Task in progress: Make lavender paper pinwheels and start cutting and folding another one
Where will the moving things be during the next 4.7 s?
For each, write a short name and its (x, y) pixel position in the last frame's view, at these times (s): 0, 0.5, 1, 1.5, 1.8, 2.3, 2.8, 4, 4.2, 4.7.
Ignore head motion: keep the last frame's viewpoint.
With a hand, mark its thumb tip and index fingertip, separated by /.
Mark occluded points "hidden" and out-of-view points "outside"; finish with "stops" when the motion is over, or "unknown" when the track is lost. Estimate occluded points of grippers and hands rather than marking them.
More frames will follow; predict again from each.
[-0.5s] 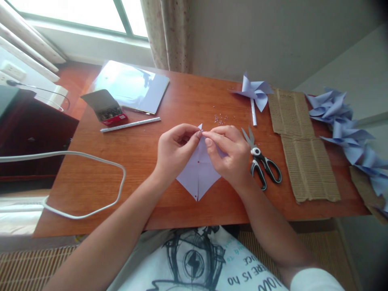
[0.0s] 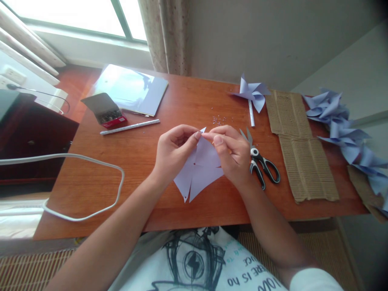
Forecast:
lavender paper square with diagonal slits: (196, 165) (196, 166) (198, 168) (200, 170) (200, 169) (202, 168) (203, 169) (206, 167) (205, 169) (204, 170)
black and white scissors: (256, 156) (256, 156) (256, 156) (261, 156) (242, 156) (230, 153) (234, 154) stops
left hand: (206, 134)/(202, 137) (207, 136)/(202, 138) (208, 140)/(205, 142) (211, 142)/(206, 144) (214, 147)/(210, 147) (214, 151)/(216, 151) (215, 152)/(217, 153) (216, 152)/(217, 156) stops
right hand: (216, 138)/(201, 136) (223, 131)/(201, 139) (266, 158)/(267, 150) (262, 170)/(264, 158) (240, 187)/(239, 154) (232, 170)/(233, 146) (237, 169)/(239, 143) (240, 172)/(240, 145) (240, 172)/(240, 145) (237, 173)/(238, 146)

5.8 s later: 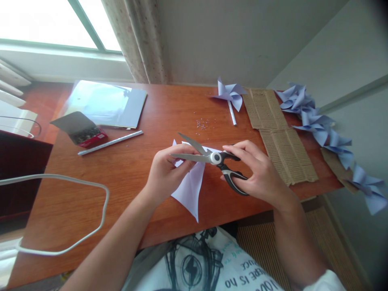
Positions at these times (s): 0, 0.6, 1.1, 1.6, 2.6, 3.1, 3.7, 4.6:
lavender paper square with diagonal slits: (190, 178) (190, 178) (190, 177) (187, 176) (187, 175) (182, 171) (183, 176) (189, 181)
black and white scissors: (217, 159) (217, 159) (214, 159) (224, 142) (231, 140) stops
left hand: (201, 157)/(202, 161) (200, 158)/(201, 161) (201, 157)/(201, 158) (197, 150)/(195, 152) (195, 150)/(193, 152) (187, 144)/(185, 144) (190, 148)/(189, 148) (197, 148)/(192, 155)
right hand: (227, 172)/(222, 148) (224, 175)/(220, 149) (219, 177)/(216, 152) (222, 155)/(224, 143) (235, 151)/(237, 141) (190, 149)/(184, 146) (190, 148)/(191, 150) (193, 148)/(195, 153)

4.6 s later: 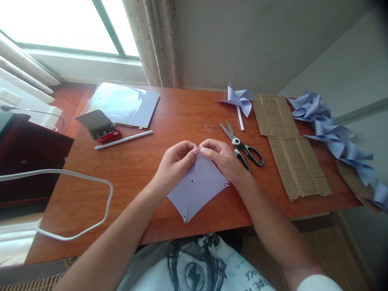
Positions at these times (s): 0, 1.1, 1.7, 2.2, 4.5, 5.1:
lavender paper square with diagonal slits: (194, 181) (201, 157) (198, 152) (197, 150) (196, 159) (199, 157)
left hand: (204, 149)/(198, 156) (161, 123)/(171, 129) (181, 135)/(182, 140) (167, 127)/(172, 128) (122, 128)/(119, 126) (171, 129)/(172, 125)
right hand: (200, 149)/(201, 155) (221, 130)/(222, 138) (223, 127)/(217, 133) (217, 128)/(214, 134) (213, 134)/(212, 141) (213, 137)/(214, 136)

